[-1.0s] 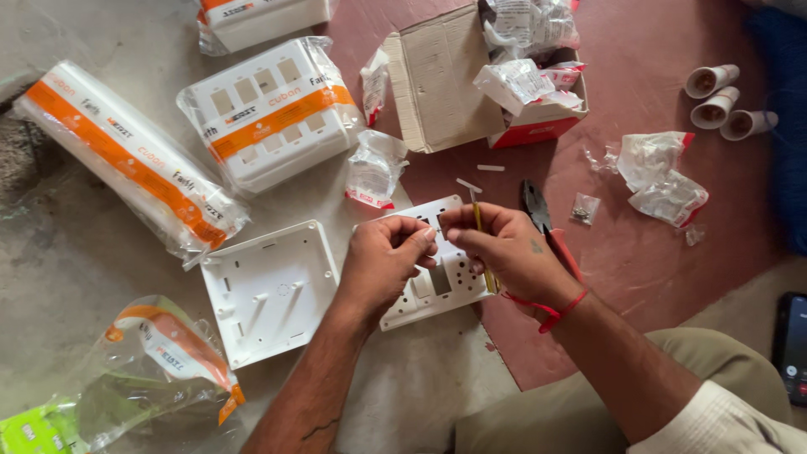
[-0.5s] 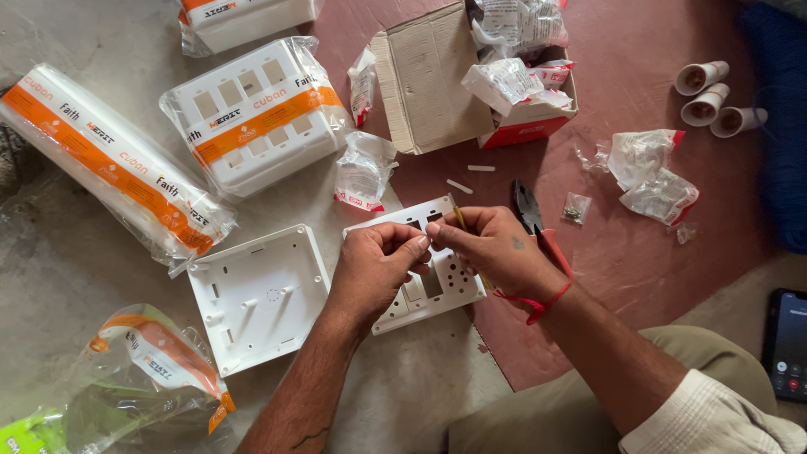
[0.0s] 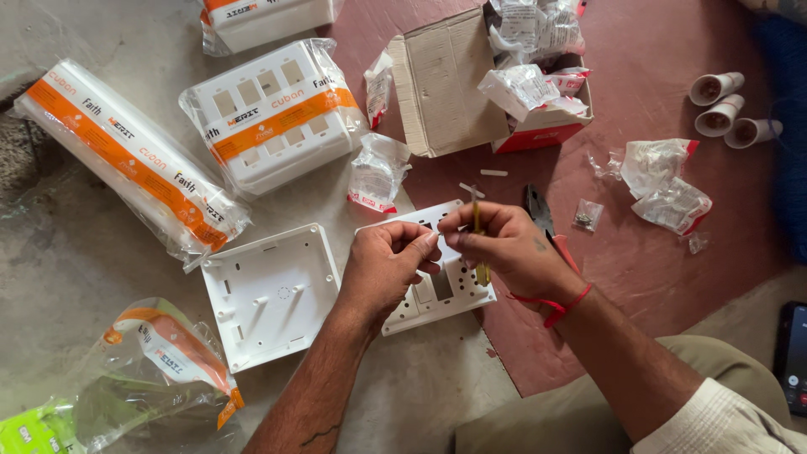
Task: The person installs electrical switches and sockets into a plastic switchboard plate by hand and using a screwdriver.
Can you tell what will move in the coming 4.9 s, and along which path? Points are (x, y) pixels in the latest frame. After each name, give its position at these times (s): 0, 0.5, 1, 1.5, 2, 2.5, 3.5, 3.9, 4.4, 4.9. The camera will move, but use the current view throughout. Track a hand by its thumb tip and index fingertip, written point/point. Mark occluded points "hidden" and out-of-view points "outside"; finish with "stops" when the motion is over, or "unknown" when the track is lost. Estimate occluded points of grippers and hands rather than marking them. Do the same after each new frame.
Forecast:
yellow screwdriver: (479, 237) (470, 222) (476, 215) (505, 213) (518, 215) (505, 220) (498, 228) (500, 213) (454, 244) (458, 237)
left hand: (433, 236)/(436, 245) (426, 228)/(433, 247) (433, 219)/(441, 237) (411, 210)/(407, 229) (406, 217)/(390, 224) (417, 246)/(339, 216) (437, 268)/(339, 233) (403, 239)/(361, 235) (395, 237)/(371, 225) (397, 235)/(376, 224)
right hand: (452, 235)/(443, 229) (441, 235)/(438, 238) (450, 224)/(447, 233) (502, 239)/(527, 242) (507, 238)/(520, 241) (505, 246)/(505, 236) (490, 247)/(500, 240) (492, 235)/(509, 230) (440, 262)/(436, 251) (442, 265)/(437, 260)

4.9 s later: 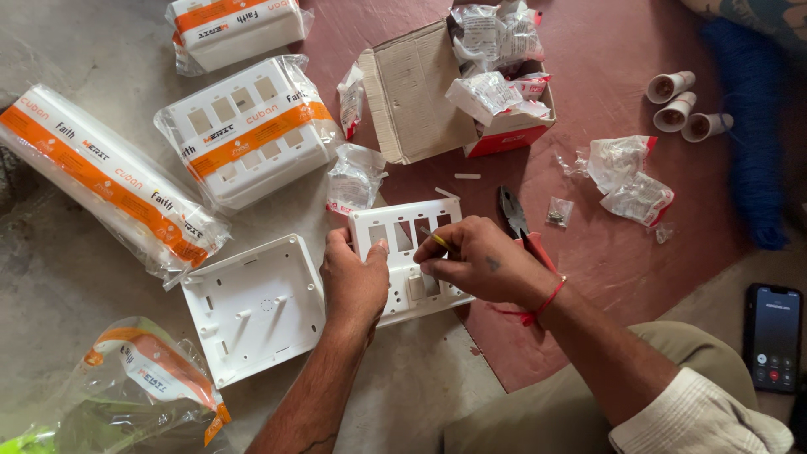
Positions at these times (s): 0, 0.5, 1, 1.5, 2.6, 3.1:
white switchboard plate with sockets: (412, 260) (410, 259) (411, 229) (431, 202) (385, 180) (394, 182)
yellow screwdriver: (440, 241) (433, 237) (486, 203) (505, 182) (492, 215) (474, 221)
left hand: (380, 242)/(359, 233) (379, 243)/(360, 233) (359, 211)/(356, 207) (413, 276)/(413, 195) (398, 241)/(387, 199) (402, 244)/(398, 195)
right hand: (425, 269)/(420, 265) (418, 267)/(425, 250) (461, 203)/(459, 222) (478, 181)/(469, 198) (486, 239)/(496, 225) (474, 233)/(493, 234)

